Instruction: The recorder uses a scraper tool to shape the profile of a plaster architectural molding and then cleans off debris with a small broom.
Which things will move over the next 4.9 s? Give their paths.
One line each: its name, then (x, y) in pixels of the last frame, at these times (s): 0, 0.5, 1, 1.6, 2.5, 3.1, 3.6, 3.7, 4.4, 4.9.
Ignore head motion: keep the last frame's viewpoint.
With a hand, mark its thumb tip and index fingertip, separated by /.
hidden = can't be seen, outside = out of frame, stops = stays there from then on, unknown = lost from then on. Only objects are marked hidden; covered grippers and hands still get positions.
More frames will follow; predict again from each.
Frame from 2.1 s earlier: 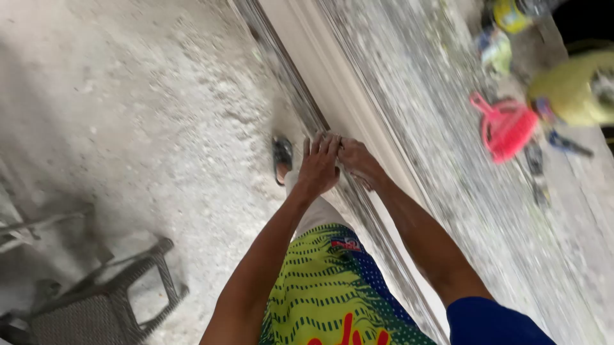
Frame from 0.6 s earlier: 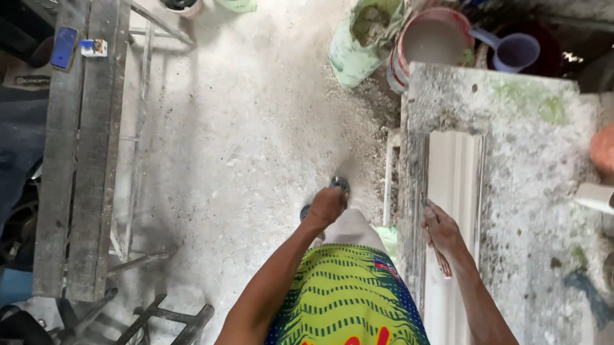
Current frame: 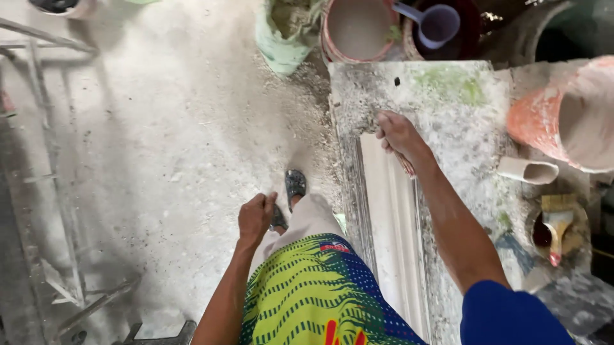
small metal-bladed scraper with red handle: (400, 156) (392, 159) (403, 234) outside outside outside outside outside outside outside
left hand: (275, 195)/(267, 209) (282, 200)/(278, 201) (304, 241)/(302, 235) outside outside outside outside outside outside outside
right hand: (380, 116)/(376, 116) (372, 131)/(369, 137) (384, 211)/(381, 213) outside outside outside outside outside outside outside

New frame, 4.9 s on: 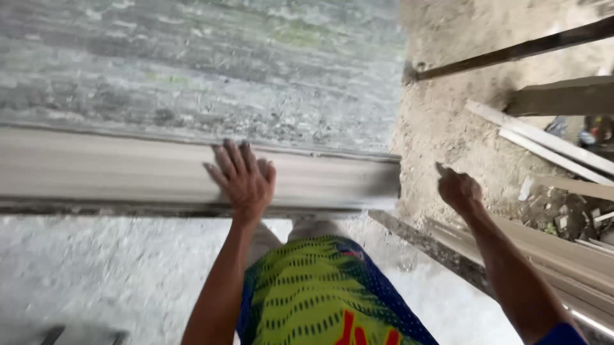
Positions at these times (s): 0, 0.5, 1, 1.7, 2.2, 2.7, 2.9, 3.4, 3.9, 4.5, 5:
small metal-bladed scraper with red handle: (453, 179) (385, 169) (360, 164) (365, 154) (462, 183) (375, 126) (375, 141) (405, 120) (402, 165) (365, 163) (264, 159)
left hand: (270, 160)/(244, 143) (269, 160)/(244, 142) (272, 157)/(247, 138) (263, 150)/(240, 133) (266, 153)/(243, 135) (264, 158)/(243, 138) (261, 159)/(242, 139) (260, 153)/(240, 134) (262, 155)/(243, 140) (222, 168)/(183, 164) (225, 168)/(197, 164)
right hand: (436, 178)/(439, 187) (377, 162)/(381, 163) (355, 162)/(355, 164) (359, 159)/(363, 163) (449, 182)/(449, 178) (372, 120)/(372, 120) (375, 122)/(370, 117) (398, 107)/(393, 119) (394, 168)/(384, 158) (358, 168)/(347, 161) (242, 162)/(236, 156)

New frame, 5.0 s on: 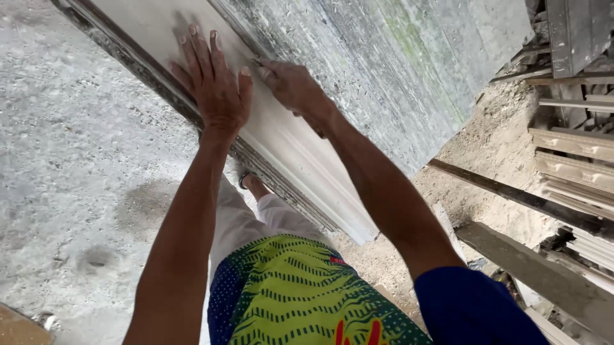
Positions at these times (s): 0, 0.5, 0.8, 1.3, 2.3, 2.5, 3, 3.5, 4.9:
small metal-bladed scraper with red handle: (286, 92) (355, 166) (220, 14) (312, 98) outside outside outside hidden hidden
left hand: (241, 65)/(212, 33) (234, 55)/(200, 23) (230, 52)/(198, 25) outside outside outside unknown
right hand: (268, 76)/(260, 65) (332, 146)/(331, 136) outside (282, 72)/(285, 67) outside outside outside unknown

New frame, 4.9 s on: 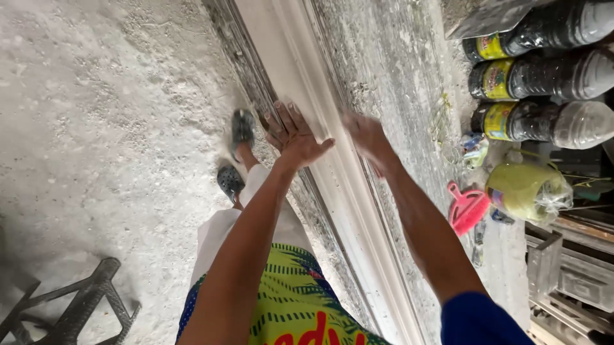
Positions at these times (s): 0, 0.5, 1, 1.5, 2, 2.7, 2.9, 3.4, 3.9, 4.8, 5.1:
small metal-bladed scraper with red handle: (365, 149) (367, 161) (371, 146) (351, 90) outside outside outside outside outside outside outside
left hand: (334, 140)/(292, 103) (338, 149)/(298, 116) (332, 125)/(309, 111) outside outside outside outside outside outside outside outside
right hand: (342, 120)/(344, 135) (346, 127)/(346, 127) (352, 112)/(348, 110) (342, 62)/(339, 57) outside outside outside outside outside outside outside

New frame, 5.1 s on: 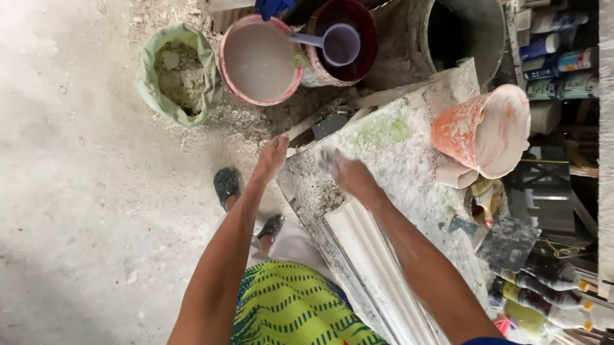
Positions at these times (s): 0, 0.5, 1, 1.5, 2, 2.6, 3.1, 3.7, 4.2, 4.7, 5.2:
small metal-bladed scraper with red handle: (338, 170) (352, 163) (304, 200) (382, 229) (371, 203) (375, 209) (394, 254) (372, 219) (325, 143) (353, 223) (341, 161)
left hand: (286, 133)/(286, 135) (289, 125)/(295, 132) (265, 115)/(267, 124) (304, 112)/(301, 110) (340, 143)/(332, 145) (345, 157)/(349, 146) (351, 169)/(359, 160) (324, 132)/(327, 127) (314, 72)/(303, 75) (331, 113)/(333, 108) (363, 136)/(356, 131)
right hand: (331, 170)/(327, 157) (346, 162)/(338, 158) (299, 185)/(302, 177) (375, 206)/(376, 207) (365, 184)/(363, 183) (366, 181)/(373, 182) (390, 237)/(391, 237) (363, 196)/(362, 200) (313, 126)/(321, 115) (373, 215)/(373, 213) (359, 168)/(352, 170)

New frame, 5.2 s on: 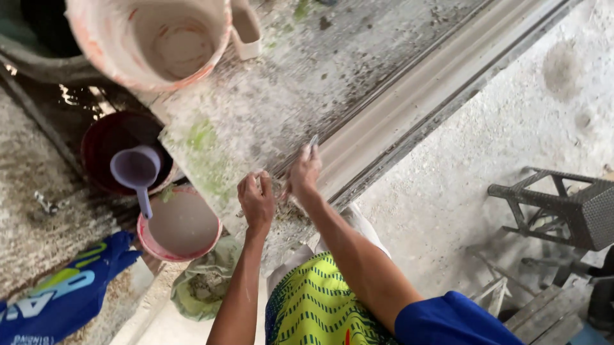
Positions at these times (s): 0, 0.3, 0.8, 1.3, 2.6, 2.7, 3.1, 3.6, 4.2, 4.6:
small metal-bladed scraper with red handle: (301, 167) (404, 94) (342, 149) (406, 82) (522, 30) (532, 21) (464, 65) outside outside (532, 26)
left hand: (267, 173)/(263, 177) (301, 163)/(284, 154) (299, 168)/(283, 157) (295, 168)/(280, 157) (387, 124)/(366, 109) (388, 124)/(368, 109) (406, 115)/(383, 98) (495, 71)/(481, 55) (496, 63)/(482, 46) (500, 58)/(486, 40)
right hand: (306, 146)/(311, 145) (409, 73)/(402, 79) (353, 119)/(362, 119) (421, 58)/(407, 65) (532, 13)/(524, 12) (530, 6)/(523, 9) (475, 45)/(479, 42) outside outside (551, 2)/(540, 12)

